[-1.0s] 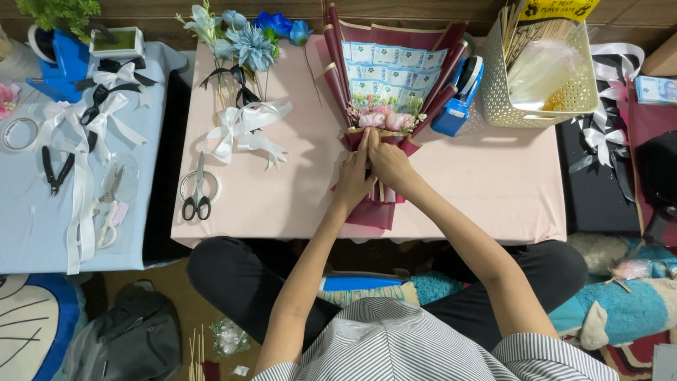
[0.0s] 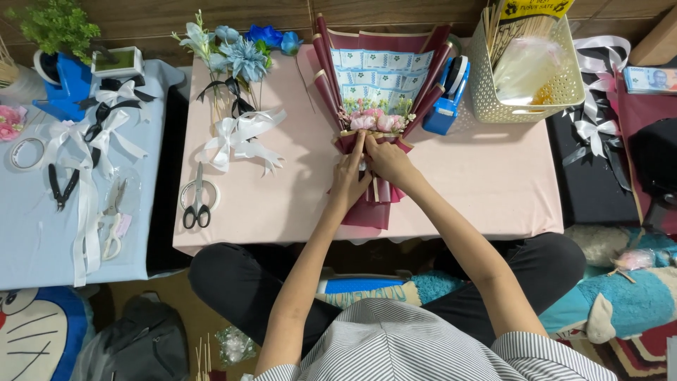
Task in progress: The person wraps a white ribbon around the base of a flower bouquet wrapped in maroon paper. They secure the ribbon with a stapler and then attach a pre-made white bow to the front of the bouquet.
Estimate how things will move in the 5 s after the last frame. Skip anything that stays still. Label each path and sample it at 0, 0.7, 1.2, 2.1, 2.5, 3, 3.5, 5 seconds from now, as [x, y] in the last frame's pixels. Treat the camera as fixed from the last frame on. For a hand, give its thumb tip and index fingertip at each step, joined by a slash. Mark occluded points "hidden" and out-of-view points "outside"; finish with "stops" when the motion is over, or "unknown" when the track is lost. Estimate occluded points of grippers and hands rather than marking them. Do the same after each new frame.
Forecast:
left hand: [368, 170]/[362, 133] [368, 172]/[363, 134] [361, 163]/[352, 130] [364, 159]/[325, 127] [367, 160]/[326, 129] [367, 162]/[328, 131] [322, 167]/[301, 147] [218, 141]/[208, 132]
right hand: [366, 161]/[371, 148] [386, 172]/[375, 167] [386, 167]/[375, 169] [401, 168]/[380, 160] [407, 174]/[386, 163] [393, 177]/[375, 168] [433, 172]/[424, 156] [413, 177]/[408, 170]

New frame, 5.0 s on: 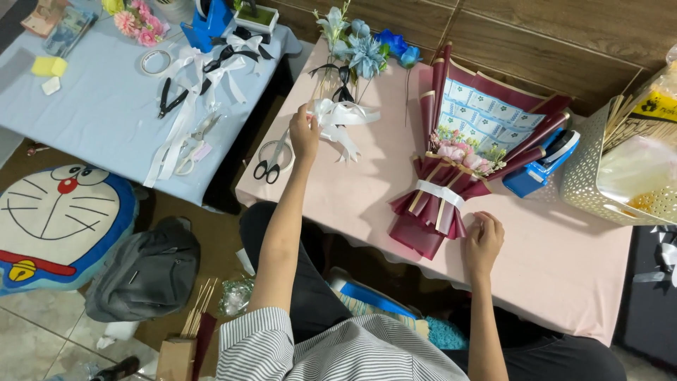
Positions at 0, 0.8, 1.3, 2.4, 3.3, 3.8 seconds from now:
white satin bow: [328, 114] [345, 124] [418, 174] [504, 226] [506, 236] [497, 223]
left hand: [314, 117]/[309, 106] [332, 137]/[329, 126] [403, 177]/[417, 150] [496, 226]/[504, 190] [491, 254]/[483, 216] [450, 228]/[453, 209]
right hand: [477, 224]/[475, 215] [477, 224]/[475, 215] [495, 226]/[495, 215] [501, 236]/[505, 235] [517, 242]/[516, 241] [509, 239]/[515, 232]

